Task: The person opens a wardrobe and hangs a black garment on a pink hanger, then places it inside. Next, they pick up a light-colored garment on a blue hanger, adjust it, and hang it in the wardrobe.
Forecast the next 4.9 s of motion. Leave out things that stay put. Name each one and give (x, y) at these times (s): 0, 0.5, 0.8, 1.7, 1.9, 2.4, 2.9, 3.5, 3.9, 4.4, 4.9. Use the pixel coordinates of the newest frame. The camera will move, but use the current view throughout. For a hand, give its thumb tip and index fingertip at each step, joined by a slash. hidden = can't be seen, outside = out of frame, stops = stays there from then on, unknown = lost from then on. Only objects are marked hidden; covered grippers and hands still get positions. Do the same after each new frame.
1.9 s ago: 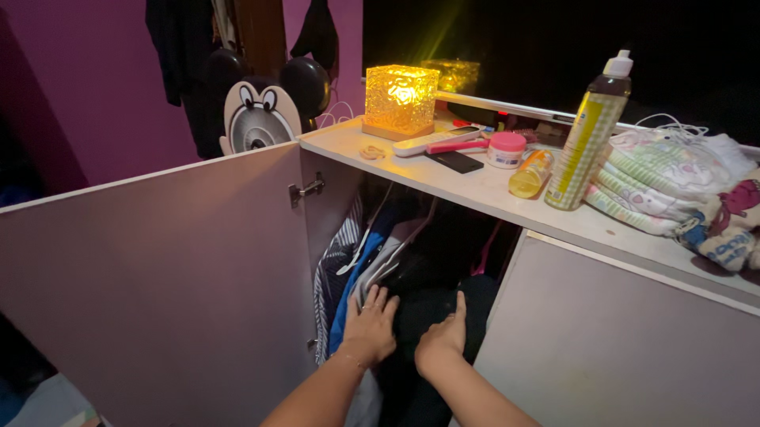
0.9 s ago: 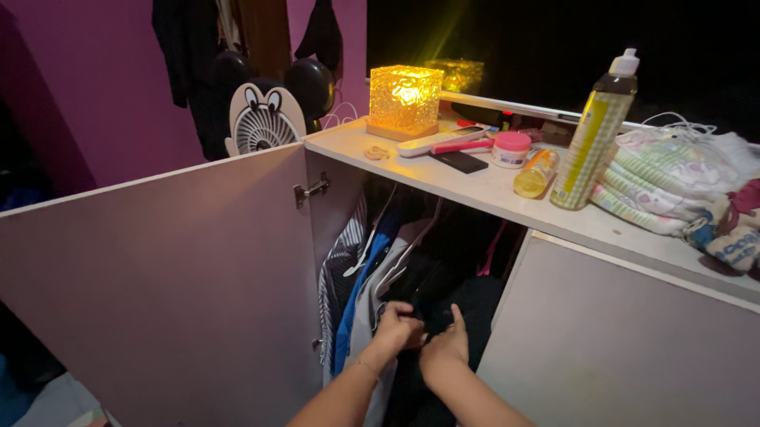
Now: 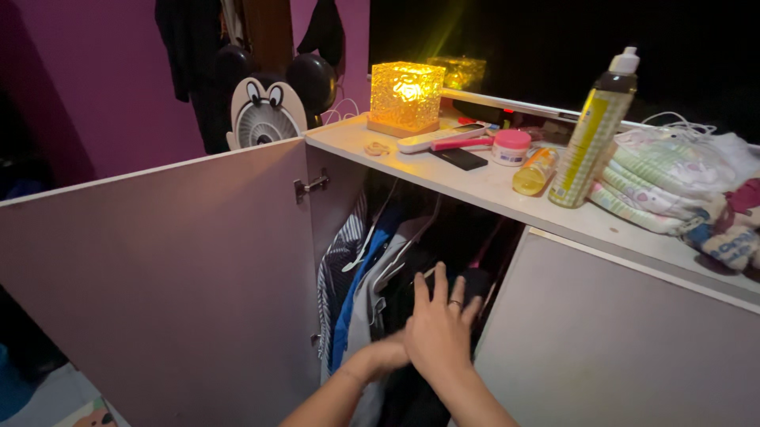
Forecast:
left hand: (435, 349)/(441, 337) (406, 349)/(395, 301) (334, 352)/(302, 285) outside outside outside outside outside outside outside outside
right hand: (416, 320)/(421, 273) (378, 315)/(396, 261) (342, 329)/(361, 274) outside outside outside outside outside outside outside outside/(393, 406)

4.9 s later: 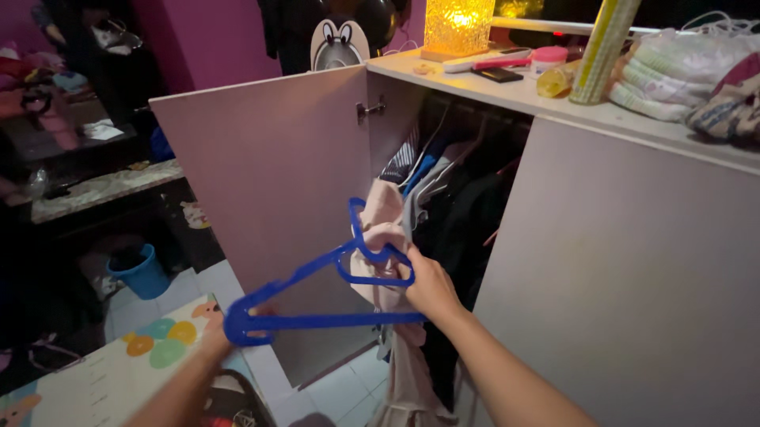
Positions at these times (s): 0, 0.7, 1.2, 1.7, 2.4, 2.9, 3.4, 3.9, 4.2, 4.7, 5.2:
blue plastic hanger: (344, 285) (386, 219) (346, 221) (380, 179) (357, 205) (362, 181) (314, 175) (351, 155) (335, 136) (378, 23) (441, 14)
light beige shirt: (394, 297) (382, 268) (369, 278) (358, 263) (352, 282) (362, 257) (343, 237) (337, 207) (334, 208) (357, 189) (382, 162)
left hand: (269, 312)/(278, 304) (354, 288)/(359, 291) (352, 202)/(356, 206) (348, 318)/(339, 317) (333, 222)/(344, 231) (344, 196)/(365, 212) (346, 196)/(346, 190) (334, 189)/(352, 189) (334, 189)/(342, 184) (359, 123)/(349, 121) (389, 84)/(376, 85)
right hand: (399, 267)/(401, 251) (408, 240)/(396, 246) (365, 252)/(371, 239) (357, 209)/(363, 209) (372, 227)/(386, 230) (372, 222)/(373, 213) (361, 188)/(374, 181) (393, 177)/(398, 164) (387, 150)/(384, 132) (434, 23)/(434, 10) (483, 14)/outside

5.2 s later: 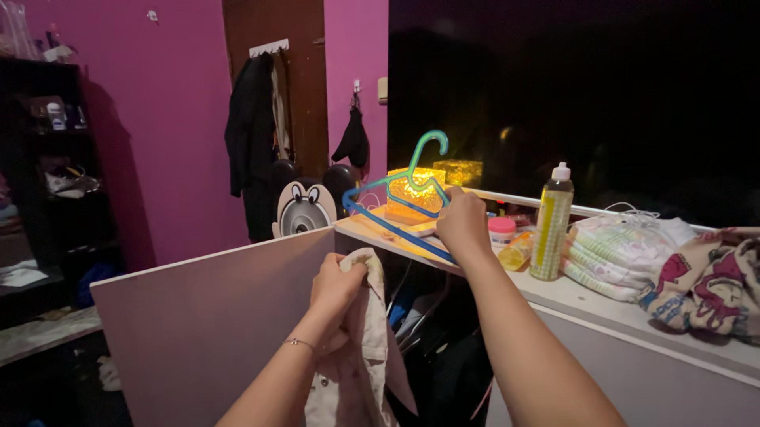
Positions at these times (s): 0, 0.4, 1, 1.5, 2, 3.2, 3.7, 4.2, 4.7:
blue plastic hanger: (410, 208) (414, 217) (414, 225) (414, 229) (414, 228) (429, 256) stops
light beige shirt: (356, 350) (360, 352) (364, 353) (375, 357) (377, 358) outside outside outside outside
left hand: (362, 265)/(348, 262) (365, 271)/(351, 266) (369, 273)/(355, 269) (371, 271)/(356, 269) (373, 270)/(363, 269) (314, 381)/(330, 390) (308, 414)/(279, 389) outside (320, 414)/(324, 422)
right hand: (447, 209)/(447, 192) (450, 218)/(452, 207) (463, 229)/(463, 225) (466, 231)/(466, 232) (460, 233)/(464, 227) outside (347, 385)/(327, 392) (337, 413)/(322, 390) outside

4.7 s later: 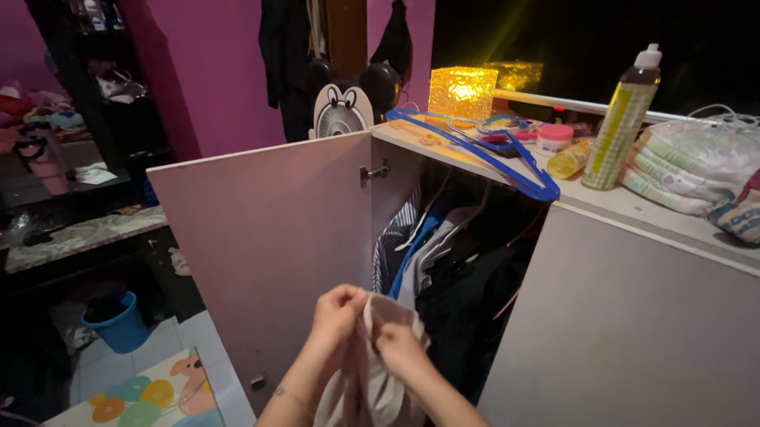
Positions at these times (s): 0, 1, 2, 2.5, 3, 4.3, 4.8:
light beige shirt: (374, 362) (373, 346) (361, 363) (353, 360) (357, 327) (354, 355) (328, 382)
left hand: (363, 293)/(367, 300) (331, 298)/(322, 307) (349, 298)/(345, 318) (341, 289)/(337, 306) (323, 331)/(324, 332) (308, 377)/(302, 370) (300, 308)/(301, 315)
right hand: (380, 341)/(372, 338) (369, 254)/(369, 263) (345, 344)/(346, 347) (346, 361)/(342, 357) (367, 238)/(383, 208) (357, 307)/(373, 311) (317, 380)/(345, 359)

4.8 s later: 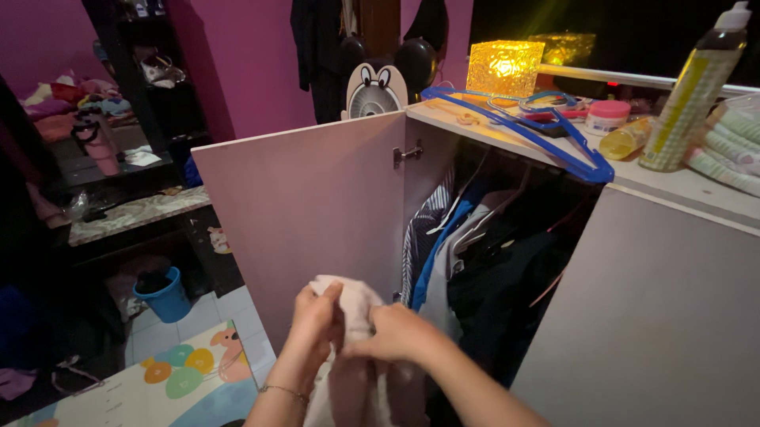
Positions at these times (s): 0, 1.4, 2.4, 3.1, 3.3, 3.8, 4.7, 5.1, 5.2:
light beige shirt: (362, 356) (374, 347) (376, 346) (396, 328) (385, 333) (387, 321) (389, 338) (377, 342) (376, 343)
left hand: (335, 282)/(336, 289) (390, 322)/(360, 264) (376, 240)/(379, 253) (393, 224)/(395, 240) (374, 235)/(363, 244) (358, 248)/(337, 250) (397, 249)/(401, 255) (383, 254)/(381, 256) (373, 259)/(368, 269)
right hand: (352, 353)/(380, 335) (397, 274)/(382, 275) (401, 287)/(404, 280) (358, 364)/(355, 365) (372, 349)/(366, 347) (411, 237)/(411, 238) (386, 304)/(398, 287) (370, 327)/(369, 314) (373, 315)/(363, 300)

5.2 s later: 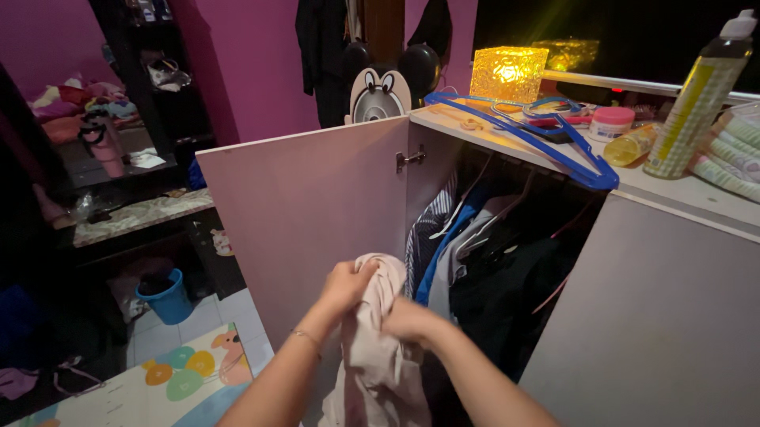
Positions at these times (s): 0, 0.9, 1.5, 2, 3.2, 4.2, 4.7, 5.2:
light beige shirt: (378, 350) (379, 346) (374, 351) (375, 354) (394, 338) (375, 324) (391, 333) (382, 333)
left hand: (375, 265)/(369, 275) (364, 281)/(378, 280) (355, 272)/(372, 272) (360, 280)/(377, 275) (397, 278)/(407, 267) (358, 253)/(358, 260) (386, 248)/(386, 264) (375, 244)/(376, 249)
right hand: (374, 322)/(365, 306) (390, 256)/(386, 254) (394, 285)/(398, 282) (387, 293)/(393, 293) (372, 322)/(373, 315) (400, 239)/(402, 215) (404, 258)/(404, 254) (379, 292)/(378, 275)

